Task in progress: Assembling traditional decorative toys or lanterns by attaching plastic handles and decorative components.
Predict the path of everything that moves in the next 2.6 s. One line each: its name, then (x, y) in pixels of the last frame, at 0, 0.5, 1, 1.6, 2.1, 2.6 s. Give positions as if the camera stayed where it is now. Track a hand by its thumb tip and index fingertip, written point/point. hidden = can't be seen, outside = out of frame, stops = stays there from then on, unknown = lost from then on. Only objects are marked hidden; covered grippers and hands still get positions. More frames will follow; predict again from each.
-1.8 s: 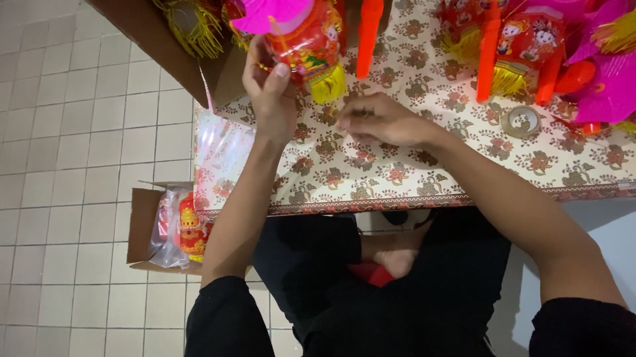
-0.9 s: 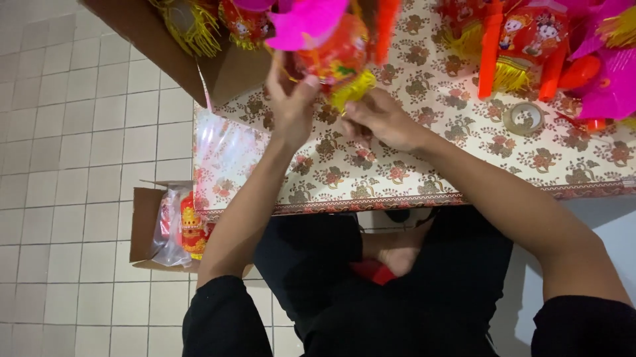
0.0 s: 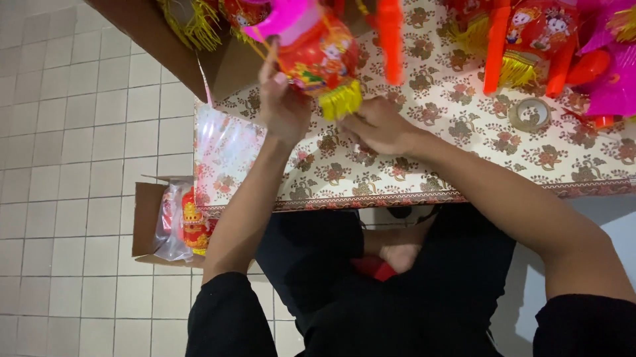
red lantern with pink roof and yellow fringe: (316, 55) (299, 52) (347, 51) (373, 56) (369, 68) (396, 44)
left hand: (289, 77)/(294, 38) (265, 73)/(275, 27) (341, 78)/(323, 28) (307, 54)/(321, 51) (320, 58)/(320, 48) (361, 76)/(357, 51)
right hand: (343, 116)/(350, 136) (363, 97)/(365, 74) (383, 71)/(392, 19) (387, 66)/(402, 26) (397, 55)/(398, 35) (440, 22)/(395, 16)

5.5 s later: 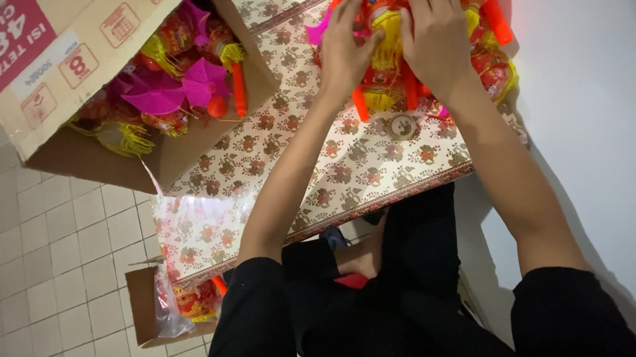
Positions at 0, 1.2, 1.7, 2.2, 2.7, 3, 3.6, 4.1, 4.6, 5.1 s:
red lantern with pink roof and yellow fringe: (388, 22) (305, 90) stops
red lantern with pink roof and yellow fringe: (165, 111) (178, 106) (203, 115) (248, 96) (334, 75) (318, 66) (284, 135) (258, 164) stops
orange-red plastic handle tube: (240, 91) (240, 91) (246, 113) (251, 132) (256, 148) (237, 166) (263, 161) (274, 143) (294, 138) (290, 136)
left hand: (380, 32)/outside (166, 133)/(173, 128) (147, 143)/(170, 131) (215, 138)/(169, 117) (271, 127)/(239, 105) (252, 148)/(258, 131) (251, 145)/(234, 110) (253, 147)/(249, 127) (274, 156)/(265, 142) (271, 154)/(262, 140)
right hand: (404, 6)/outside (199, 118)/(188, 95) (214, 75)/(203, 80) (243, 59)/(245, 54) (288, 57)/(286, 53) (310, 67)/(306, 60) (305, 90)/(295, 87) (285, 145)/(281, 129) (291, 137)/(291, 132) (292, 137)/(287, 125)

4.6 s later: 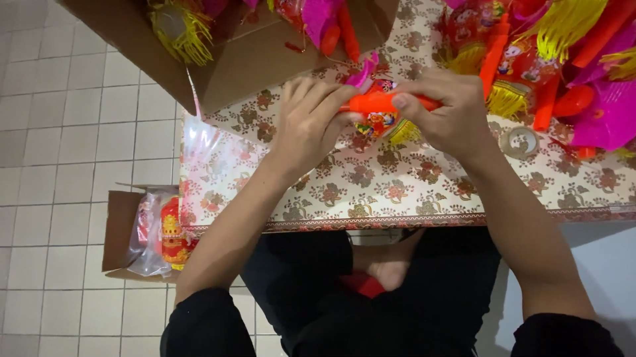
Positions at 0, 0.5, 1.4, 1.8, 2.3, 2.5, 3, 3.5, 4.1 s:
orange-red plastic handle tube: (396, 102) (390, 97) (384, 100) (382, 102) (403, 99) (402, 104) (381, 100) (398, 83) (430, 114)
left hand: (361, 116)/(356, 93) (359, 111)/(351, 90) (360, 111)/(356, 97) (353, 100)/(351, 101) (347, 103)/(357, 94) (369, 124)/(369, 83) (352, 102)/(347, 82) (365, 116)/(353, 90) (362, 117)/(365, 78)
right hand: (394, 99)/(390, 93) (389, 99)/(389, 82) (376, 107)/(383, 90) (369, 105)/(374, 85) (406, 91)/(405, 80) (405, 109)/(414, 104) (398, 114)/(398, 107) (420, 84)/(433, 73) (399, 112)/(398, 107)

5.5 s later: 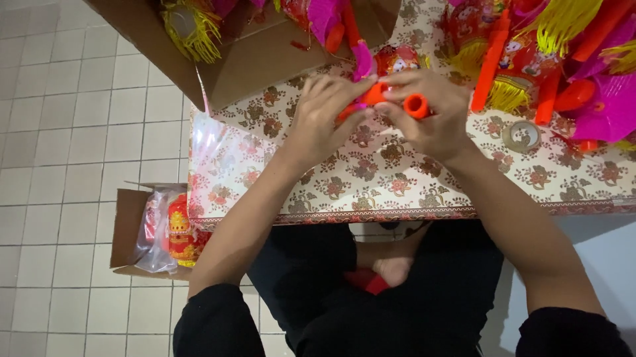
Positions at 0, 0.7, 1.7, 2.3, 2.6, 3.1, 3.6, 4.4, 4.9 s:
red lantern with pink roof and yellow fringe: (396, 63) (396, 63) (396, 63) (396, 63) (396, 63) (396, 63) (396, 63) (392, 80) (386, 90)
orange-red plastic handle tube: (415, 105) (398, 93) (378, 98) (395, 101) (394, 101) (380, 97) (385, 93) (376, 108) (412, 50)
left hand: (370, 109)/(371, 81) (363, 98)/(369, 80) (353, 93)/(362, 94) (367, 106)/(369, 86) (364, 108)/(367, 95) (362, 103)/(362, 88) (357, 93)/(355, 82) (365, 106)/(366, 96) (336, 86)/(303, 26)
right hand: (382, 99)/(388, 98) (380, 103)/(392, 72) (371, 99)/(377, 96) (385, 102)/(394, 94) (386, 96)/(387, 94) (380, 103)/(374, 87) (378, 110)/(385, 77) (387, 99)/(380, 115) (419, 62)/(408, 65)

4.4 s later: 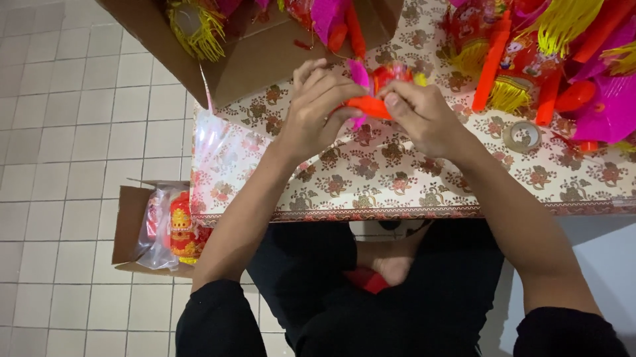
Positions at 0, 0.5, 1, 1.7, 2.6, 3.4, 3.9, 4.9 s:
red lantern with pink roof and yellow fringe: (392, 79) (386, 89) (363, 87) (348, 75) (329, 67) (315, 56) (342, 71) (328, 63)
orange-red plastic handle tube: (376, 107) (411, 49) (420, 65) (407, 61) hidden (349, 34) (349, 29) (347, 18)
left hand: (365, 105)/(365, 95) (335, 84)/(303, 25) (354, 85)/(312, 33) (346, 84)/(334, 77) (315, 74)/(332, 73) (313, 66)/(310, 59) (348, 95)/(325, 61) (331, 89)/(304, 52)
right hand: (386, 98)/(379, 114) (417, 62)/(407, 65) (419, 60)/(403, 67) (407, 57)/(397, 55) (359, 114)/(362, 118) (352, 133)/(356, 146) (350, 125)/(355, 145) (350, 137)/(348, 131)

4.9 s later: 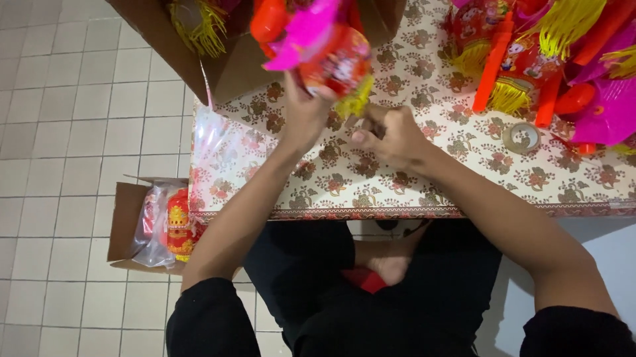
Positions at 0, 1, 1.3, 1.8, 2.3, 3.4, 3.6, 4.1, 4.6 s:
red lantern with pink roof and yellow fringe: (334, 61) (344, 69) (331, 68) (329, 113) (346, 106) (355, 91) (360, 93) (356, 91) (349, 91)
orange-red plastic handle tube: (354, 16) (357, 25) (358, 29) (391, 47) (416, 60) (400, 187) stops
left hand: (336, 87)/(308, 50) (312, 69)/(313, 48) (299, 71)/(322, 51) (293, 89)/(306, 103) (314, 93)/(337, 54) (375, 126)/(355, 57) (379, 129)/(365, 67) (373, 110)/(356, 62) (365, 104)/(352, 68)
right hand: (354, 136)/(352, 130) (368, 116)/(368, 128) (354, 131)/(362, 133) (356, 109)/(384, 45) (399, 93)/(397, 68) (406, 80)/(392, 66) (402, 91)/(391, 46) (380, 122)/(386, 67) (369, 131)/(376, 87)

